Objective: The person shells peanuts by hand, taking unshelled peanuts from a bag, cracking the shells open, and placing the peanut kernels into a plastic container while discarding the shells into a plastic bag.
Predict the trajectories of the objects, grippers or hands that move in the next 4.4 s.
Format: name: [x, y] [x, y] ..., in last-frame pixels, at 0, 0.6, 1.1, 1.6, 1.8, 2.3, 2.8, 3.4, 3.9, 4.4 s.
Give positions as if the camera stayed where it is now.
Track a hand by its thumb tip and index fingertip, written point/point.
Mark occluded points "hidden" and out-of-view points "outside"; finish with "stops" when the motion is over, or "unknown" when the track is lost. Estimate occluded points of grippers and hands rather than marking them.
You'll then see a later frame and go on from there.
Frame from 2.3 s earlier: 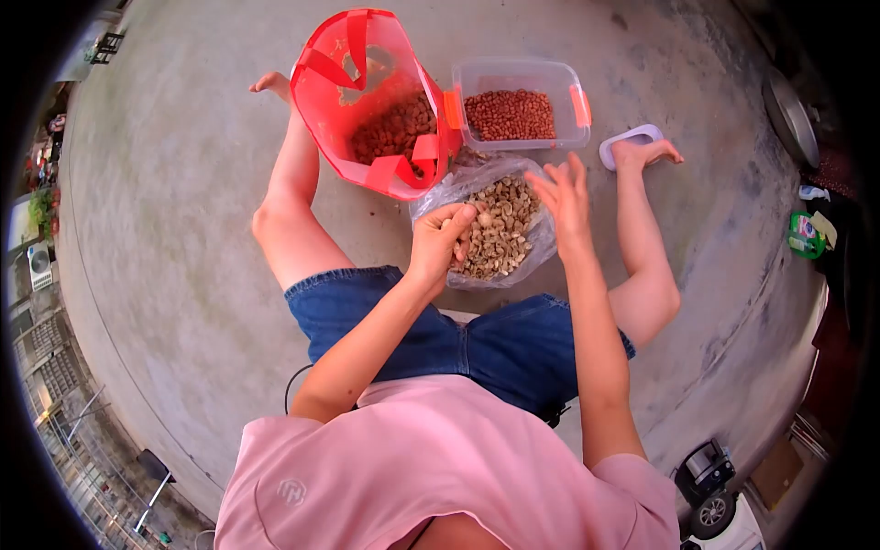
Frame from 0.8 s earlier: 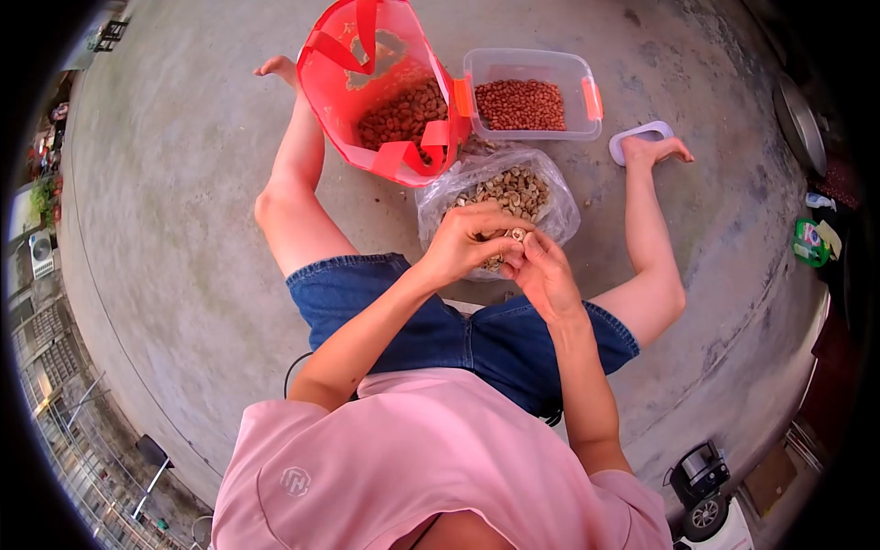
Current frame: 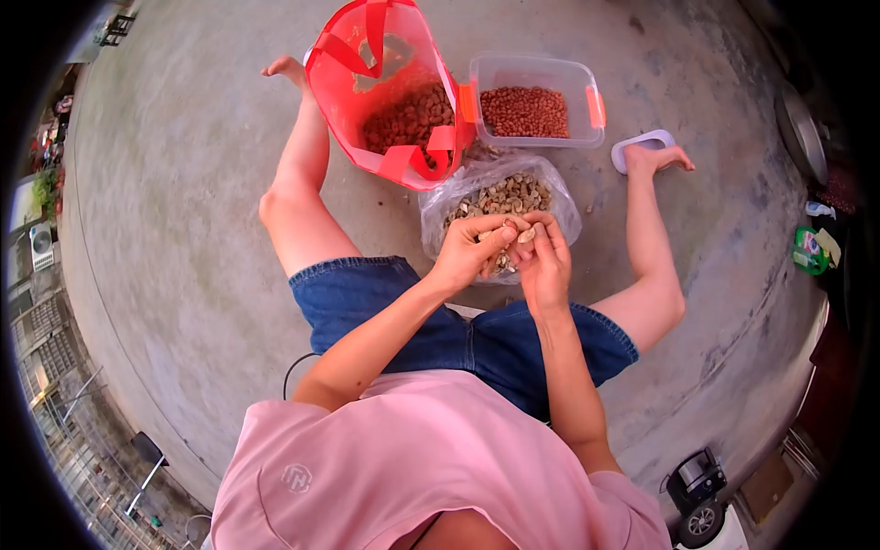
clear plastic container with orange latches: [533, 103] [533, 103] [533, 103] [533, 103] [533, 103] [533, 103] [533, 103] [533, 103] [533, 103] [535, 83]
handful of unshelled peanuts: [484, 238] [482, 201] [478, 163] [440, 240] [444, 237] [470, 195] [467, 193] [507, 171] hidden hidden
left hand: [515, 230]/[524, 236] [503, 232]/[504, 205] [487, 119]/[517, 133] [437, 215]/[459, 211] [441, 211]/[461, 209] [503, 191]/[515, 182] [473, 134]/[516, 147] [515, 106]/[545, 125] [540, 246]/[543, 240] [455, 158]/[461, 163]
right hand: [545, 224]/[527, 216] [592, 142]/[572, 133] [590, 162]/[578, 159] [508, 197]/[507, 192] [504, 200]/[502, 191] [547, 188]/[546, 179] [558, 214]/[566, 197] [541, 166]/[550, 144] [549, 161]/[532, 163] [546, 106]/[535, 116]

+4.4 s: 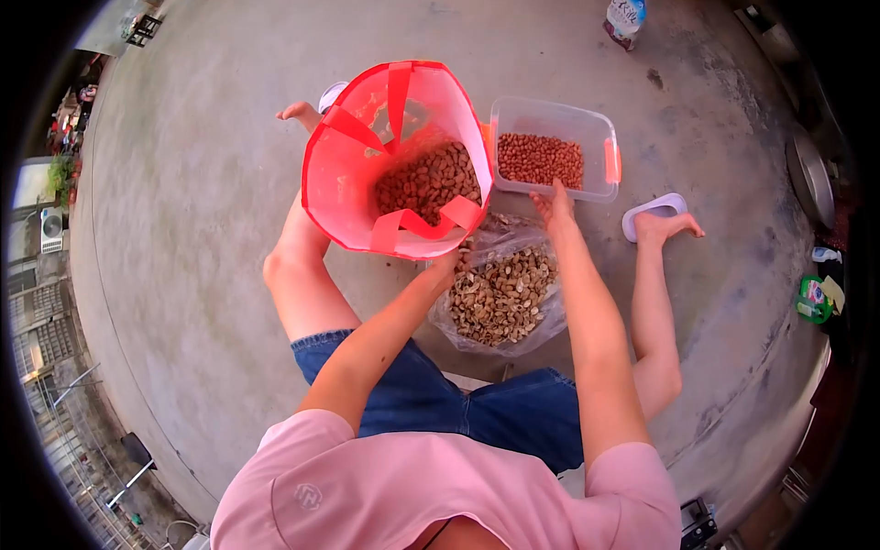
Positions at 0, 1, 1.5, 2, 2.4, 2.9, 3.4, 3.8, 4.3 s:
red tote bag: [399, 161] [399, 161] [399, 161] [399, 161] [399, 161] [368, 151] [398, 148] [406, 145] [406, 145]
clear plastic bag of shells: [500, 290] [505, 288] [523, 259] [527, 254] [520, 252] stops
clear plastic container with orange latches: [550, 151] [553, 133] stops
left hand: [463, 232]/[469, 236] [479, 232]/[476, 222] [484, 169]/[483, 179] [498, 230]/[514, 208] [459, 267]/[460, 250] [310, 203]/[312, 211] [355, 218]/[354, 204] [389, 252]/[422, 239] [552, 348]/[566, 319]
right hand: [560, 176]/[548, 184] [483, 263]/[484, 244] [595, 207]/[595, 203] [532, 297]/[529, 277] [531, 229]/[544, 202] [396, 85]/[390, 76] [487, 119]/[489, 110] [469, 245]/[465, 231] [577, 348]/[560, 326]

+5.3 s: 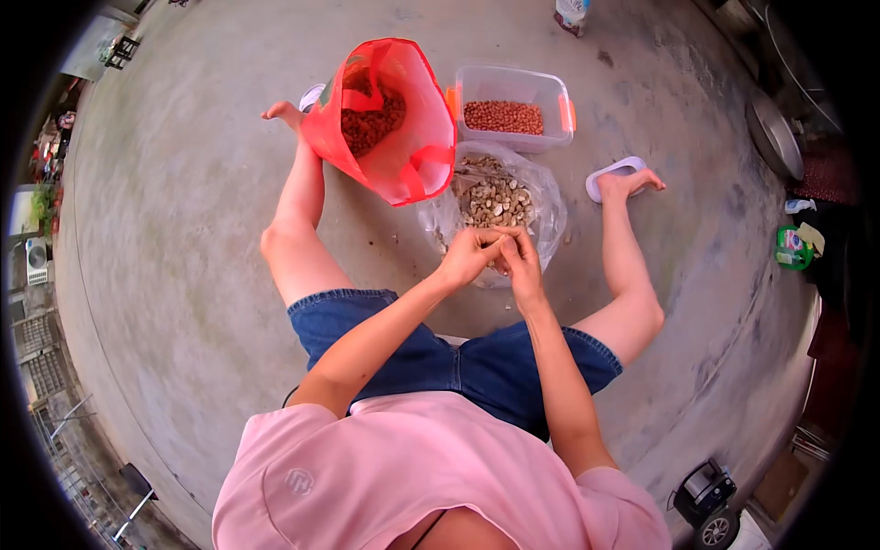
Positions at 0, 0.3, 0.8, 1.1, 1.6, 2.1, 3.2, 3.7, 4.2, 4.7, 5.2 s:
peanut pod: [500, 239] [506, 244] [513, 242] [522, 237] hidden hidden hidden hidden hidden hidden hidden
peanut pod: hidden hidden hidden hidden hidden hidden [507, 217] [514, 212] [494, 207] [504, 202] [517, 195]
left hand: [511, 245]/[513, 253] [509, 252]/[506, 246] [510, 221]/[519, 241] [500, 204]/[520, 229] [500, 199]/[519, 224] [515, 246]/[518, 228] [506, 225]/[506, 217] [517, 225]/[527, 225] [495, 202]/[505, 221] [515, 194]/[521, 215] [522, 205]/[511, 218]
right hand: [506, 236]/[495, 231] [519, 234]/[502, 221] [530, 229]/[520, 209] [537, 229]/[518, 220] [540, 222]/[556, 210] [543, 239]/[524, 228] [519, 226]/[514, 210] [526, 216]/[505, 192] [502, 203]/[487, 204] [520, 174]/[503, 188] [537, 193]/[533, 186]

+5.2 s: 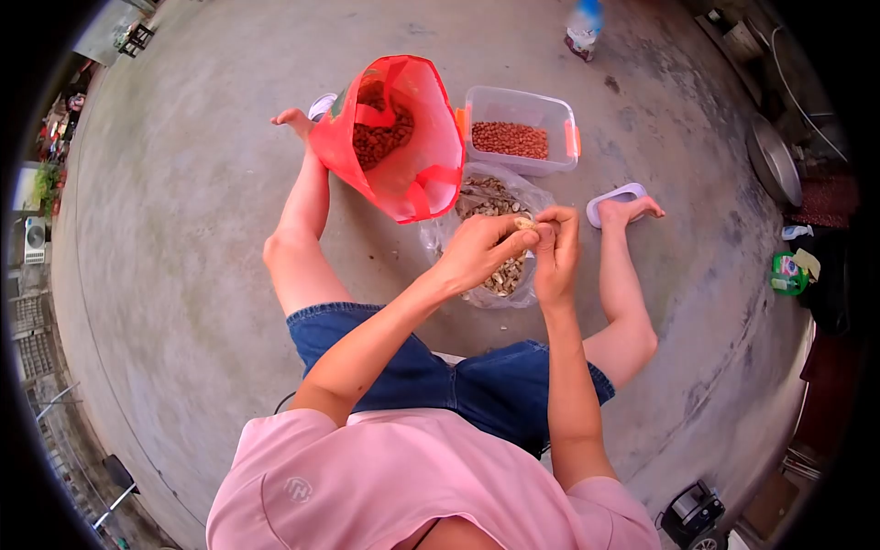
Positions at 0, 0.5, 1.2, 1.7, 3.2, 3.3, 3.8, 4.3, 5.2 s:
peanut pod: hidden hidden hidden hidden hidden hidden [495, 211] [517, 253] [536, 294]
left hand: [528, 233]/[516, 244] [544, 240]/[530, 249] [535, 244]/[524, 237] [521, 238]/[512, 243] [466, 236]/[461, 217] [465, 236]/[460, 218] [480, 218]/[484, 202] [511, 257]/[510, 246] [527, 309]/[513, 286]
right hand: [544, 222]/[540, 215] [556, 221]/[541, 243] [543, 210]/[521, 235] [535, 223]/[524, 234] [476, 221]/[477, 218] [477, 219]/[477, 216] [498, 209]/[495, 213] [531, 247]/[511, 258] [563, 286]/[527, 301]

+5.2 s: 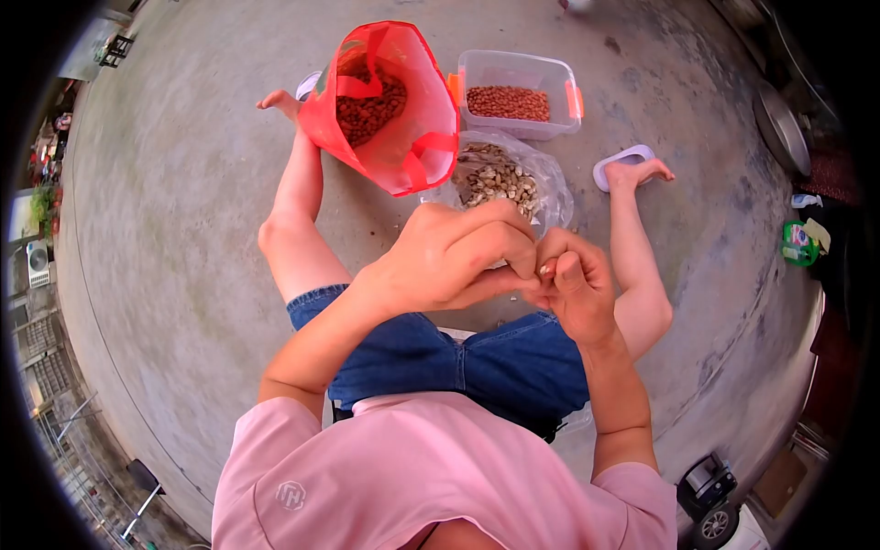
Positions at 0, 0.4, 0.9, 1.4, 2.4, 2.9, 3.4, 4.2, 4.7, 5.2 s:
peanut pod: [543, 271] [547, 264] [556, 270] [565, 275] hidden hidden hidden hidden hidden hidden
peanut pod: hidden hidden hidden hidden hidden [515, 200] [515, 208] [516, 223] [518, 227] [533, 226]
left hand: [534, 289]/[516, 263] [539, 287]/[523, 258] [531, 277]/[524, 258] [532, 291]/[510, 262] [429, 155]/[485, 153] [512, 204]/[510, 190] [522, 208]/[531, 218] [520, 230]/[508, 242] [516, 243]/[507, 239] [500, 216]/[484, 222]
right hand: [574, 262]/[533, 278] [564, 272]/[538, 269] [546, 279]/[547, 266] [582, 289]/[544, 268] [515, 143]/[515, 125] [507, 211]/[522, 196] [510, 208]/[506, 199] [526, 220]/[528, 223] [526, 205]/[516, 234] [546, 211]/[532, 245]

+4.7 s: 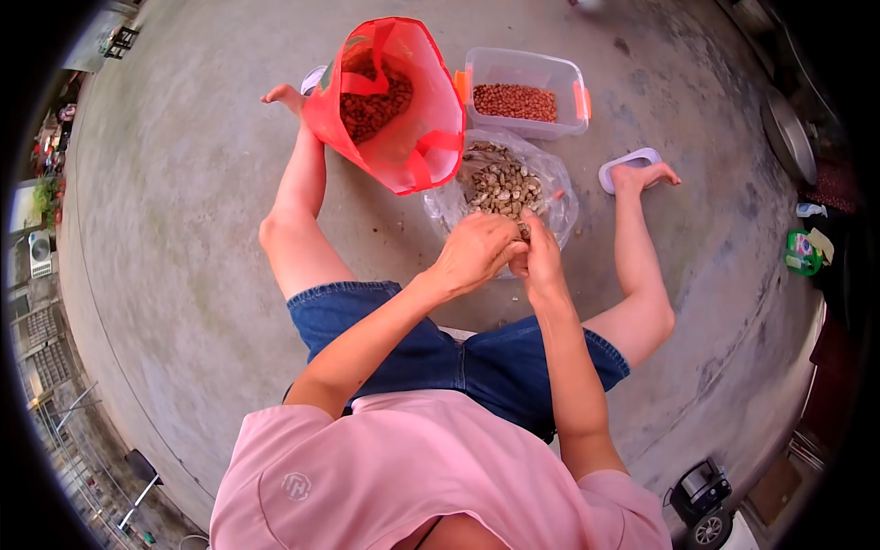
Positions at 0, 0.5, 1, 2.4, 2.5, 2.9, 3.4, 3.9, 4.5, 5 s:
peanut pod: [523, 231] [537, 231] [550, 230] hidden hidden hidden hidden hidden hidden hidden
left hand: [519, 248]/[511, 243] [504, 219]/[488, 224] [529, 224]/[529, 239] [520, 241]/[531, 222] [524, 235]/[532, 217] [536, 221]/[546, 214] [522, 205]/[541, 215] [513, 218]/[510, 223] [537, 104]/[546, 107] [474, 186]/[471, 202]
right hand: [531, 209]/[520, 238] [551, 215]/[535, 249] [562, 225]/[537, 239] [555, 225]/[531, 220] [554, 225]/[532, 223] [545, 225]/[531, 223] [535, 232]/[540, 224] [602, 243]/[607, 243] [596, 218]/[592, 220] [589, 231]/[593, 227]

